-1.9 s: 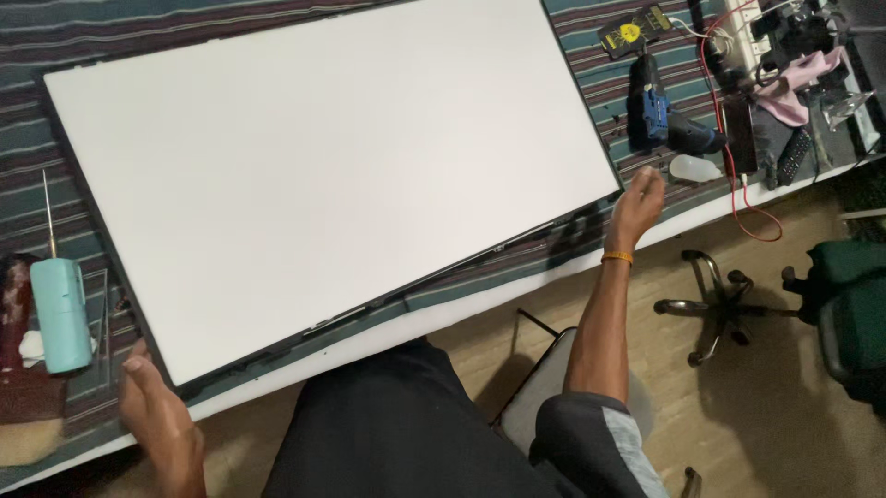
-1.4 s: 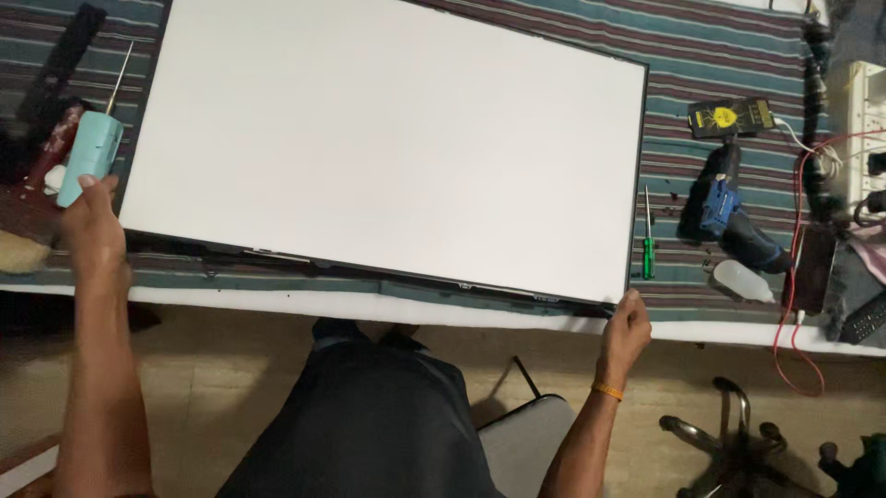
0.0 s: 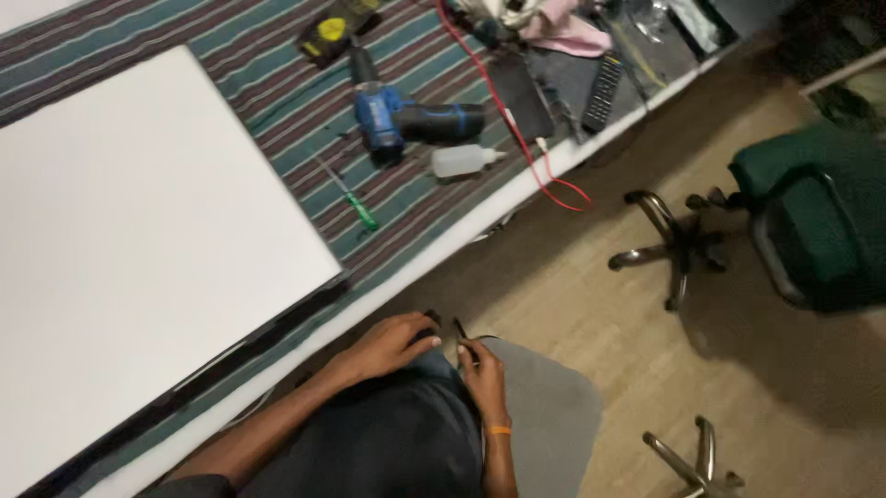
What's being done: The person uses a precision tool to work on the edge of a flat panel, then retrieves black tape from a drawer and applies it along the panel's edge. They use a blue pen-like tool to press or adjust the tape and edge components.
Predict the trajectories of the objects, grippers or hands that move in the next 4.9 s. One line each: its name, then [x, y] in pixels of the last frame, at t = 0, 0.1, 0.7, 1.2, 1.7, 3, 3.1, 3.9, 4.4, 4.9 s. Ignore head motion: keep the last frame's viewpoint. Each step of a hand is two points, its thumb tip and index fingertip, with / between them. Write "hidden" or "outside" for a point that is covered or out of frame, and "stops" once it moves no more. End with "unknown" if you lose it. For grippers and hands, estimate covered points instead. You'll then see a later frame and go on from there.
green office chair: [817, 214] [817, 214] [817, 214] [838, 199] [836, 155] stops
left hand: [437, 341]/[434, 330] [491, 315]/[484, 308] [697, 222]/[684, 227] [803, 93]/[782, 103] [816, 54]/[790, 66] outside outside outside outside outside
right hand: [462, 347]/[463, 341] [490, 337]/[490, 330] [697, 224]/[695, 220] [801, 168]/[810, 172] [812, 155]/[810, 161] outside outside outside outside outside

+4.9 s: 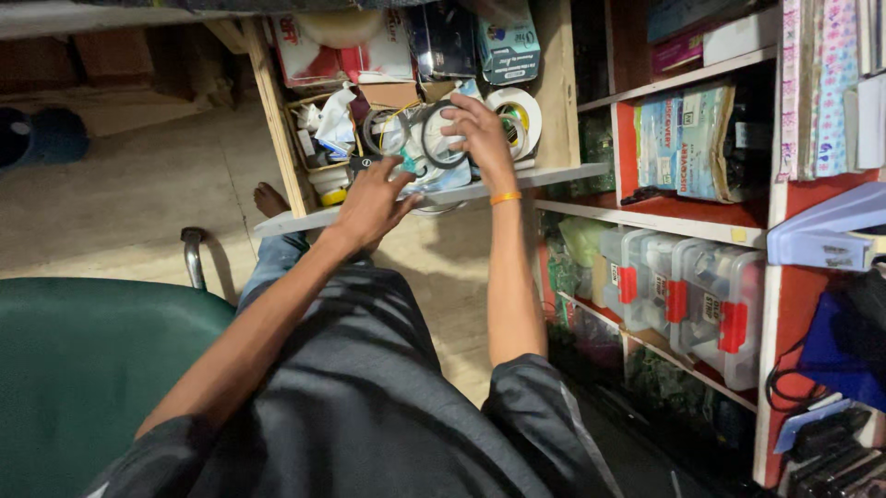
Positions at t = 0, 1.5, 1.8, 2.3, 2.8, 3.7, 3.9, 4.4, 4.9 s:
wooden drawer of tapes and packets: [422, 118] [422, 118] [422, 118] [418, 119] [401, 102] hidden hidden hidden hidden
black tape roll: [446, 134] [431, 182] [426, 181] [230, 143] [166, 112] outside outside outside outside
left hand: [423, 196]/[418, 169] [405, 193]/[405, 176] [401, 194]/[398, 177] [202, 144]/[207, 143] [138, 116]/[145, 114] outside outside outside unknown
right hand: [451, 107]/[443, 79] [456, 184]/[455, 169] [453, 186]/[454, 173] [383, 219]/[372, 184] [394, 162]/[385, 132] outside outside outside outside

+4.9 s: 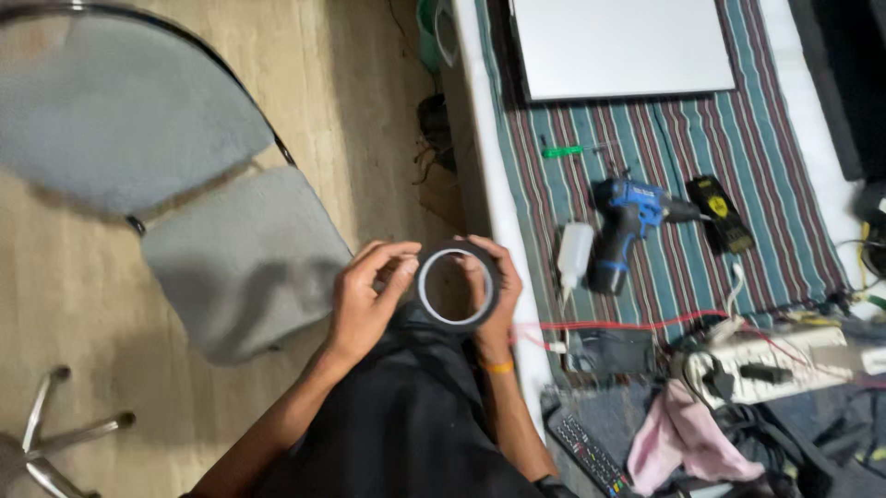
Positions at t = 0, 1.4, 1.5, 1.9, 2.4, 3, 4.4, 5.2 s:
black tape roll: [457, 285] [507, 57] [500, 51] [506, 98] outside [339, 18] [318, 85] [399, 81]
wooden drawer of tools with pink lining: hidden hidden hidden hidden hidden [390, 7] outside outside
left hand: [410, 266]/[413, 249] [556, 51]/[543, 65] [549, 44]/[539, 60] [447, 46]/[427, 55] [402, 61]/[416, 61] [354, 61]/[368, 51] outside [494, 125]/[501, 132]
right hand: [468, 256]/[471, 240] [533, 51]/[545, 58] [526, 48]/[535, 53] [548, 83]/[554, 102] outside [380, 13]/[388, 21] [362, 95]/[369, 104] [439, 96]/[445, 107]

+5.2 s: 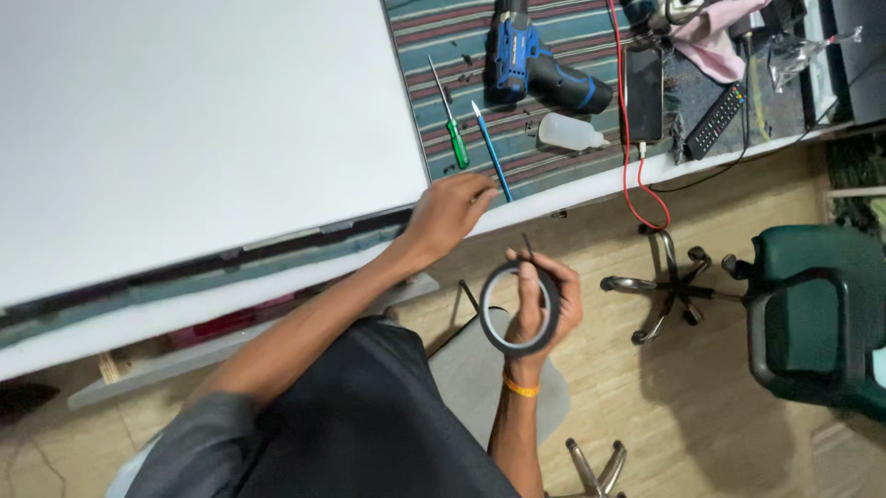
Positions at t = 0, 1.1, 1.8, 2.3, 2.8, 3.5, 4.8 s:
black tape roll: [519, 307] [407, 71] outside outside outside outside outside
left hand: [492, 198]/[491, 188] outside outside outside outside outside outside
right hand: [526, 266]/[535, 259] [407, 28]/[413, 17] outside outside stops

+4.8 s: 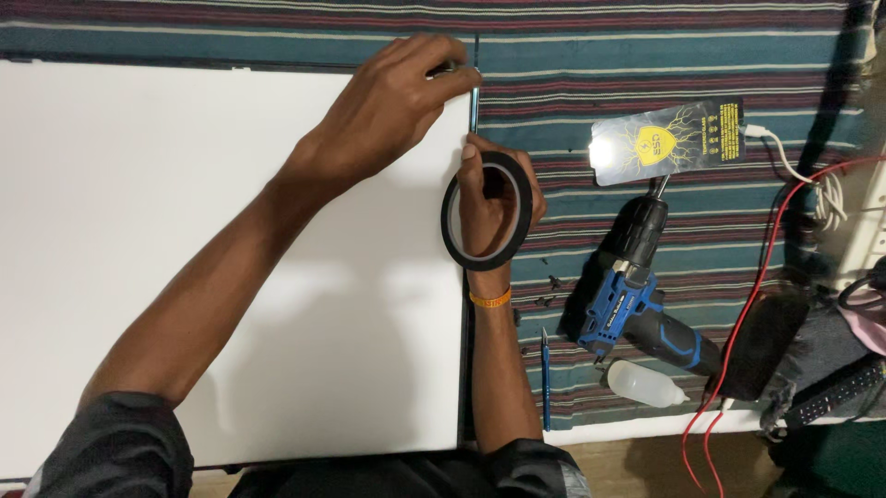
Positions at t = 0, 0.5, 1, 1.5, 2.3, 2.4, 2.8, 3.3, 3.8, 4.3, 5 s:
black tape roll: [486, 209] [486, 209] [485, 210] [485, 207] [457, 328] [458, 359] [467, 386] [469, 380] [468, 378] [463, 375] [460, 366]
left hand: [452, 84]/[478, 73] [454, 78]/[471, 73] [450, 67]/[469, 80] [450, 93]/[470, 110] [439, 99]/[471, 123] [437, 99]/[468, 125] [428, 106]/[466, 125] [431, 107]/[467, 125] [435, 111]/[475, 128] [448, 155]/[462, 165] [441, 283]/[456, 279]
right hand: [468, 148]/[469, 144] [470, 147]/[471, 141] [468, 148]/[470, 144] [469, 147]/[471, 144] [473, 285]/[480, 270] [469, 311]/[474, 296] [460, 320]/[463, 300] [460, 313]/[463, 297] [461, 315]/[463, 296] [459, 313]/[463, 296] [451, 309]/[459, 295]

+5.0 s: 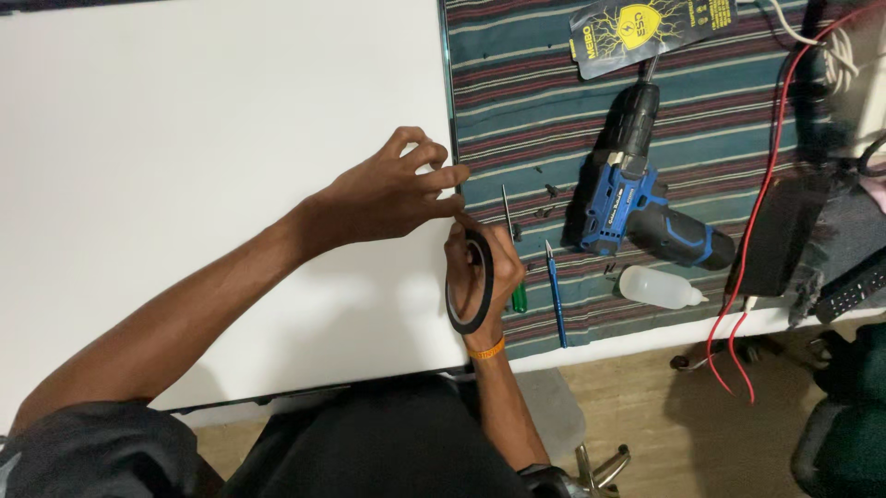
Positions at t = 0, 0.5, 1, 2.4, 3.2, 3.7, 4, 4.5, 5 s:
black tape roll: [469, 281] [468, 358] [454, 382] [448, 378] [465, 425] [454, 426] [454, 426] [453, 427] [445, 435]
left hand: [441, 206]/[455, 199] [443, 194]/[462, 197] [440, 184]/[462, 197] [447, 281]/[461, 284] [444, 298]/[458, 302] stops
right hand: [454, 227]/[460, 211] [478, 317]/[482, 304] [470, 337]/[471, 323] [466, 336]/[466, 321] [469, 388]/[474, 374] [457, 388]/[462, 382] [457, 387]/[462, 383] [457, 390]/[461, 385] [446, 395]/[451, 388]

